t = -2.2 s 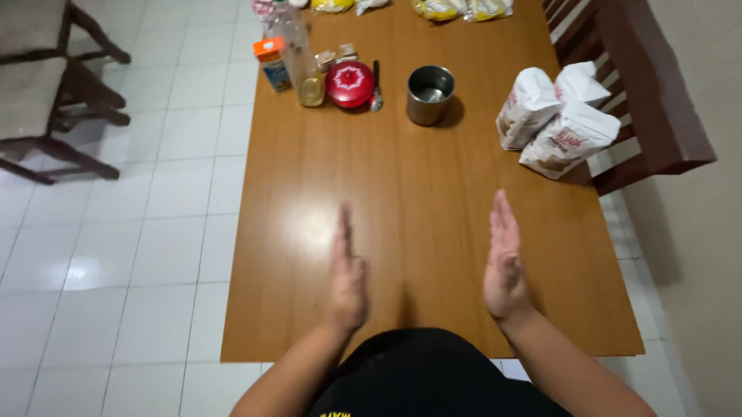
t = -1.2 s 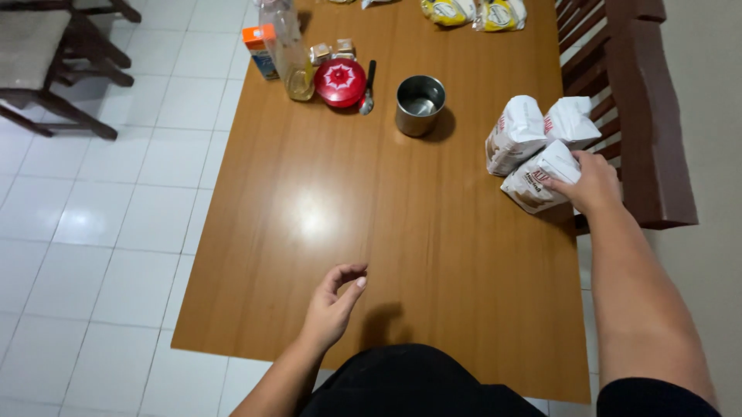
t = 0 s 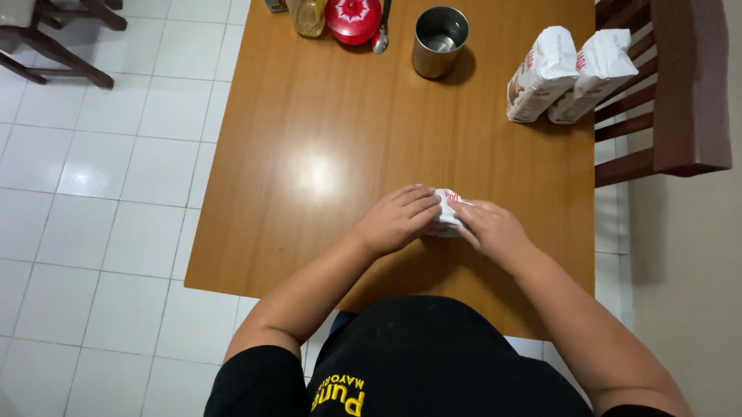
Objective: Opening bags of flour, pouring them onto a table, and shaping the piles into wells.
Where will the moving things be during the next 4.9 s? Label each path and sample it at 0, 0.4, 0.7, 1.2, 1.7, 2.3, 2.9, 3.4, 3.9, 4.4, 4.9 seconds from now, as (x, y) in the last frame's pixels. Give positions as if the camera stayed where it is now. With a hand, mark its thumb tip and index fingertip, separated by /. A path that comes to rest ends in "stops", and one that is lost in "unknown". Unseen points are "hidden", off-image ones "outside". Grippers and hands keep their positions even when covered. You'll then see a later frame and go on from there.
white paper flour bag: (448, 213) (443, 213) (443, 218) (447, 223) (450, 217) (454, 222) (452, 218) (453, 212) (460, 207) (456, 205) (451, 197)
left hand: (431, 220)/(439, 208) (435, 220)/(438, 212) (440, 217)/(444, 200) (445, 215)/(451, 204) (444, 207)/(426, 198) (455, 208)/(432, 203) (436, 196)/(442, 189) (431, 207)/(432, 208) (464, 213)/(457, 216) (461, 215)/(447, 219) (469, 221)/(465, 214)
right hand: (456, 226)/(457, 213) (453, 223)/(454, 220) (457, 214)/(457, 220) (455, 230)/(460, 201) (477, 212)/(471, 213) (467, 210)/(465, 216) (477, 210)/(487, 207) (481, 208)/(489, 201) (476, 197)/(478, 194) (471, 206)/(475, 203) (472, 202)/(473, 196)

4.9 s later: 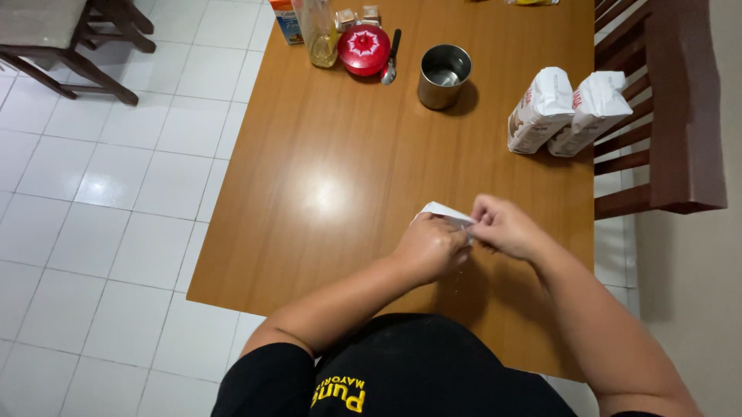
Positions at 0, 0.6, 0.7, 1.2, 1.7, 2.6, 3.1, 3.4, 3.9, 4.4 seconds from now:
white paper flour bag: (450, 225) (451, 235) (450, 236) (437, 237) (422, 234) (356, 222) (380, 226) (380, 222) (323, 190) (305, 182)
left hand: (466, 249)/(463, 242) (437, 251)/(434, 254) (432, 248)/(430, 252) (407, 243)/(413, 245) (424, 273)/(402, 200) (350, 240)/(343, 199) (365, 241)/(379, 237) (362, 261)/(371, 251) (322, 228)/(311, 182) (314, 216)/(310, 155)
right hand: (471, 230)/(472, 224) (476, 249)/(474, 242) (480, 246)/(478, 242) (475, 239)/(469, 235) (446, 239)/(442, 233) (355, 290)/(394, 239) (406, 270)/(440, 237) (398, 249)/(427, 215) (325, 219)/(309, 164) (309, 205)/(293, 156)

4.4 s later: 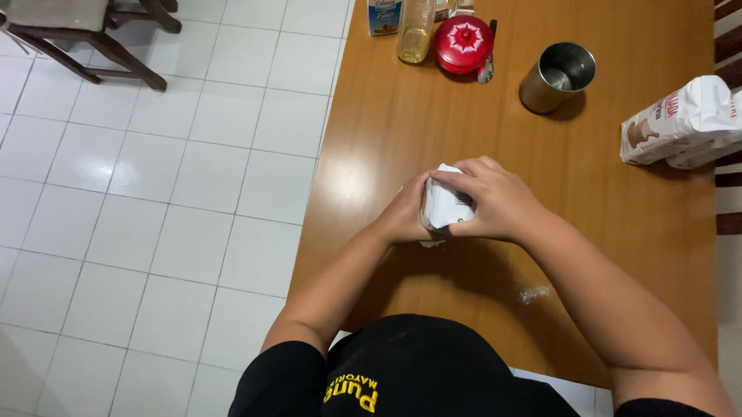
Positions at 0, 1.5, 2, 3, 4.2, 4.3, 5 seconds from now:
white paper flour bag: (445, 204) (446, 197) (448, 197) (450, 200) (468, 182) stops
left hand: (456, 241)/(444, 172) (449, 234)/(446, 170) (451, 227)/(452, 167) (457, 230)/(455, 173) (459, 225)/(446, 169) (463, 225)/(447, 166) (465, 214)/(443, 162)
right hand: (454, 230)/(435, 176) (454, 225)/(440, 171) (456, 228)/(443, 174) (455, 231)/(440, 177) (513, 248)/(525, 150) (501, 259)/(516, 162) (522, 254)/(513, 179)

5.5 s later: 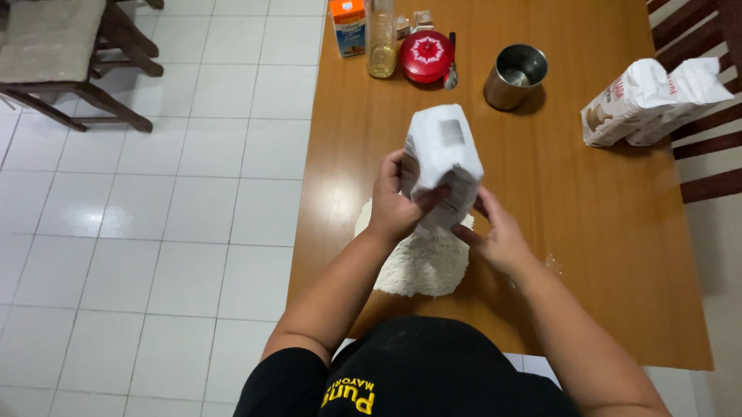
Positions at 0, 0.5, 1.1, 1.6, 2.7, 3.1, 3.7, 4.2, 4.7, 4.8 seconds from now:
white paper flour bag: (442, 166) (519, 169) (555, 94) (570, 66) stops
white paper flour bag: (626, 103) (626, 103) (626, 103) (626, 103) (586, 234) (582, 234) (570, 230) (564, 231) (564, 228) (559, 227)
left hand: (447, 192)/(415, 157) (524, 189)/(478, 148) (516, 235)/(484, 213) (512, 234)/(484, 215) (610, 227)/(616, 219) (585, 235)/(593, 230) (587, 222)/(594, 220) (594, 217)/(591, 217) (595, 220)/(596, 195) (588, 221)/(585, 195)
right hand: (453, 235)/(473, 187) (533, 203)/(526, 199) (578, 107)/(571, 111) (567, 118)/(588, 114) (610, 257)/(618, 231) (633, 252)/(628, 234) (613, 242)/(616, 229) (604, 235)/(613, 229) (602, 229)/(608, 227) (595, 224)/(606, 223)

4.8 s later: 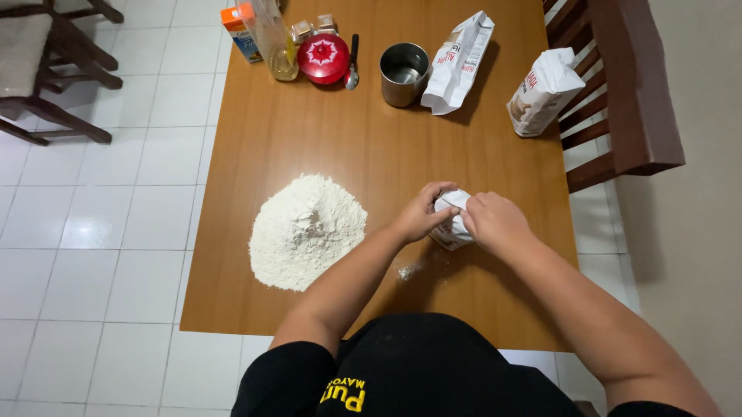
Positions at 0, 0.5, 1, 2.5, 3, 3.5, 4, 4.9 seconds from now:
white paper flour bag: (452, 220) (459, 221) (451, 227) (456, 237) (457, 239) (454, 230) (454, 224) (472, 229)
left hand: (456, 212)/(454, 187) (454, 208)/(453, 192) (445, 212)/(450, 207) (445, 234)/(456, 217) (445, 233)/(449, 229) (424, 226)/(424, 228) (422, 222)/(425, 227) (439, 260)/(449, 208)
right hand: (461, 215)/(475, 214) (472, 216)/(479, 212) (472, 225)/(472, 212) (469, 226)/(468, 221) (469, 244)/(463, 225) (495, 239)/(492, 231) (491, 244)/(489, 240) (472, 268)/(489, 227)

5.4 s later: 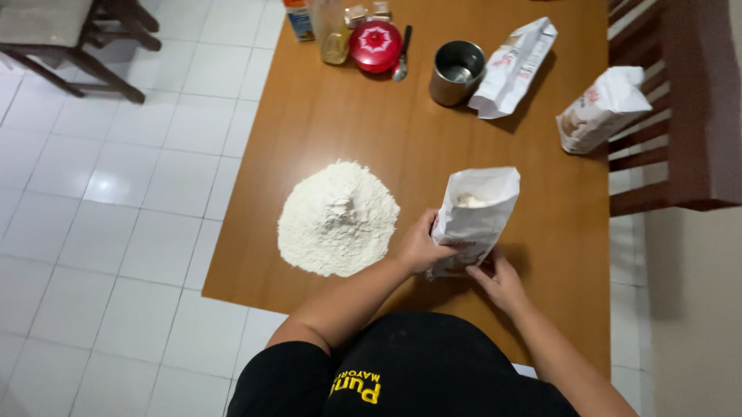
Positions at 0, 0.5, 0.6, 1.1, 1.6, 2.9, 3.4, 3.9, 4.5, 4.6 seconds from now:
white paper flour bag: (473, 222) (426, 219) (415, 225) (365, 210) (323, 189) (318, 187) (316, 179) stops
left hand: (462, 252)/(446, 214) (426, 221)/(410, 215) (419, 224)/(412, 220) (347, 209)/(392, 227) (322, 234)/(307, 173) (322, 226)/(321, 183) (320, 217)/(317, 181) (315, 209)/(311, 171) (317, 209)/(311, 172) (321, 215)/(314, 175)
right hand: (466, 267)/(487, 240) (426, 293)/(503, 246) (421, 294)/(487, 255) (369, 250)/(365, 176) (327, 214)/(310, 162) (314, 207)/(304, 163) (315, 201)/(304, 155) (312, 193)/(298, 140) (313, 192)/(300, 141) (313, 197)/(302, 145)

